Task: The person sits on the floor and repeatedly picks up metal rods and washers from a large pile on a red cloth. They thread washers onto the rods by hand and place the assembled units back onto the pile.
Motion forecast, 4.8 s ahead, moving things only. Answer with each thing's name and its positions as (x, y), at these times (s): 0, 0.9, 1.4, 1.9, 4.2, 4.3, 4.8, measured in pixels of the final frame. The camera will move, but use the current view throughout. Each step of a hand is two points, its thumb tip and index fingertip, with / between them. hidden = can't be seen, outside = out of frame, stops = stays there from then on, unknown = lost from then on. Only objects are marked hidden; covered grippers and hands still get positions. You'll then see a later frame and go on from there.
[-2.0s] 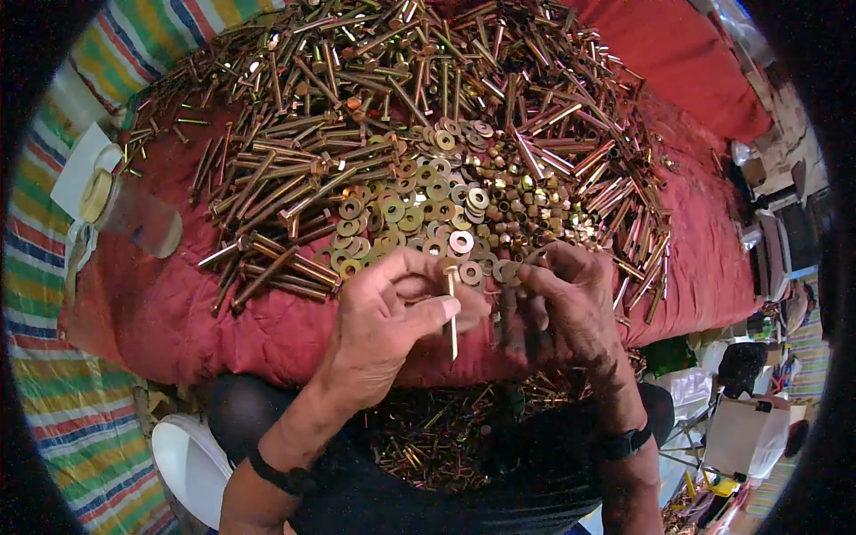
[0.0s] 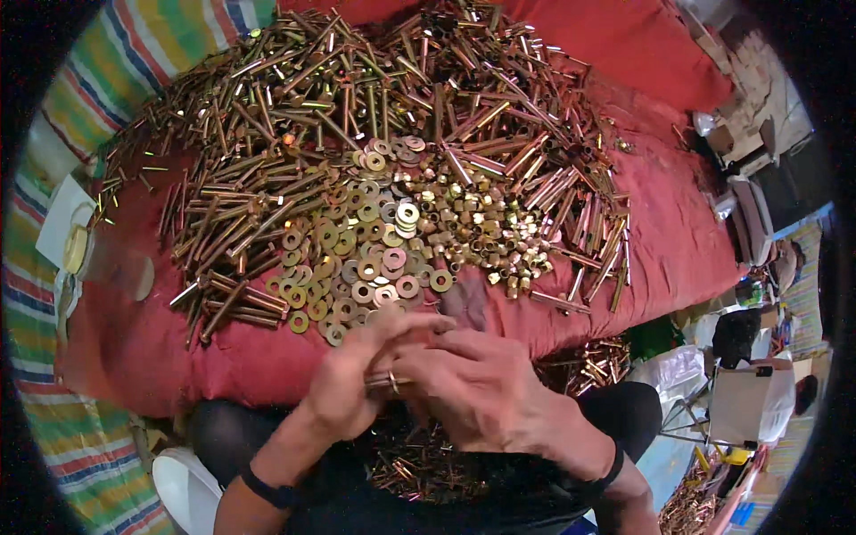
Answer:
brass-coloured hex bolt: (388, 383) (403, 319) (426, 321) (423, 322) (410, 350) (405, 345) hidden
flat metal washer: (393, 383) (403, 318) (427, 318) (426, 319) hidden hidden hidden
copper-coloured metal sleeve: hidden hidden hidden (557, 243) (427, 345) (421, 340) hidden
left hand: (412, 323)/(436, 331) (417, 331)/(405, 310) (423, 341)/(422, 323) (423, 342)/(418, 320) (385, 353)/(397, 340) (403, 350)/(405, 335) (463, 390)/(467, 369)
right hand: (433, 407)/(402, 367) (563, 291)/(568, 281) (571, 257)/(567, 259) (560, 256)/(568, 234) (415, 361)/(411, 334) (427, 358)/(424, 333) (337, 298)/(307, 271)

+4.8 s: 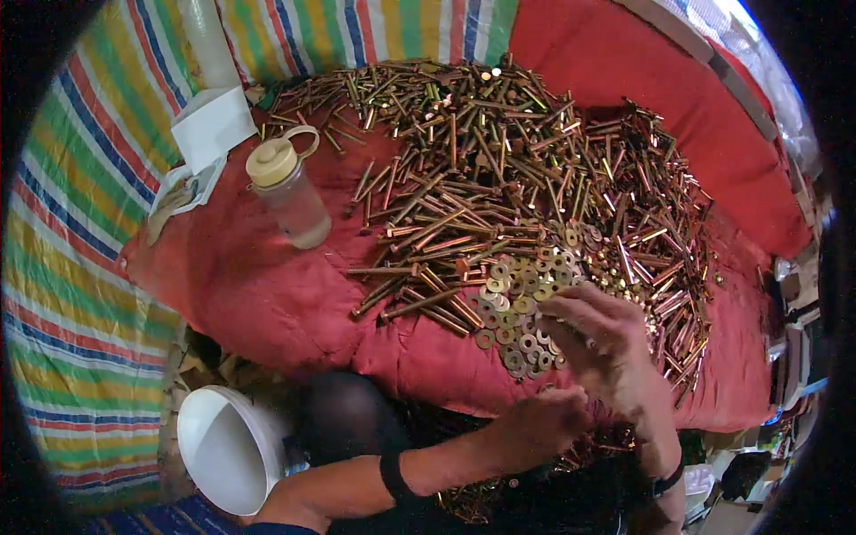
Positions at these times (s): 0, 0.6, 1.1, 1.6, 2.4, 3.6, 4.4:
brass-coloured hex bolt: hidden hidden hidden (552, 355) (547, 347) (570, 377) hidden
copper-coloured metal sleeve: hidden hidden hidden (557, 353) hidden (573, 375) hidden
brass-coloured hex bolt: (420, 304) (414, 317) (518, 278) (665, 427) (624, 372) (614, 405) (607, 410)
left hand: (573, 431)/(582, 417) (566, 438)/(587, 421) (556, 405)/(564, 391) (563, 368)/(559, 352) (562, 367)/(571, 349) (596, 370)/(583, 370) (597, 392)/(602, 370)
right hand: (548, 333)/(545, 306) (461, 343)/(435, 315) (511, 315)/(526, 287) (651, 422)/(658, 408) (631, 379)/(623, 352) (606, 428)/(618, 408) (597, 435)/(613, 417)

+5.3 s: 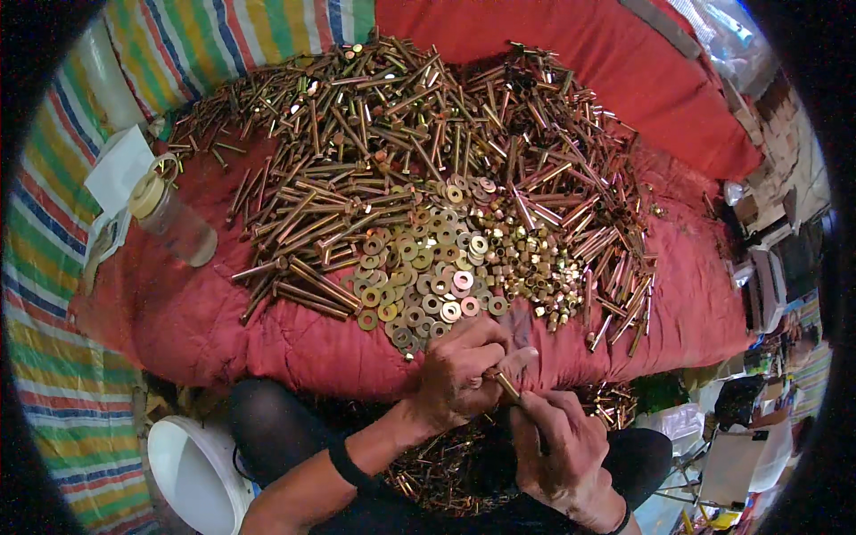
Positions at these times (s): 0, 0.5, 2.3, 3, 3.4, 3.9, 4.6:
brass-coloured hex bolt: hidden hidden (486, 362) (485, 361) (495, 348) (499, 349) (506, 349)
copper-coloured metal sleeve: hidden hidden (489, 362) (485, 361) (496, 347) (499, 348) (503, 350)
brass-coloured hex bolt: (510, 389) (513, 381) (540, 361) (574, 359) (569, 343) (481, 305) (358, 251)
left hand: (524, 358)/(504, 364) (516, 354)/(504, 350) (522, 351)/(519, 332) (529, 367)/(522, 321) (517, 360)/(513, 324) (504, 376)/(527, 349) (494, 360)/(505, 343)
right hand: (520, 418)/(524, 402) (518, 405)/(524, 395) (557, 365)/(554, 372) (589, 357)/(587, 357) (584, 352)/(579, 342) (573, 265)/(575, 259) (596, 324)/(607, 312)

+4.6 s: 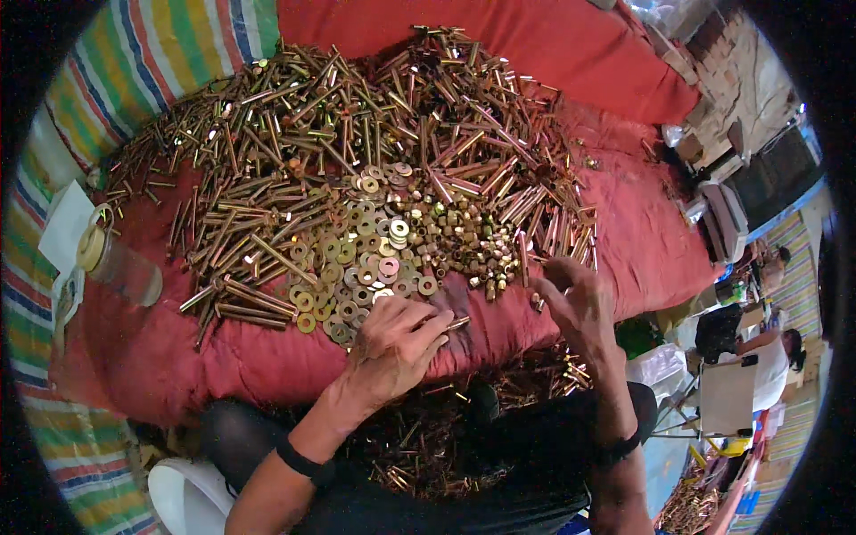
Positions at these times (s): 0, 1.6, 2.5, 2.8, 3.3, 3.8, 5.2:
brass-coloured hex bolt: (449, 326) (424, 324) (430, 327) (430, 325) (432, 329) (431, 328) (457, 346)
copper-coloured metal sleeve: (447, 328) (418, 328) (425, 330) (425, 329) (427, 331) (428, 330) (455, 348)
small brass nut: hidden hidden hidden hidden hidden (489, 292) (484, 338)
left hand: (440, 339)/(447, 320) (417, 323)/(420, 323) (421, 329)/(427, 332) (421, 331)/(426, 332) (423, 333)/(426, 335) (431, 336)/(428, 333) (450, 360)/(443, 346)
right hand: (540, 284)/(549, 270) (486, 312)/(500, 322) (494, 305)/(498, 292) (500, 292)/(502, 279) (490, 310)/(491, 295) (496, 321)/(489, 303) (480, 349)/(472, 330)

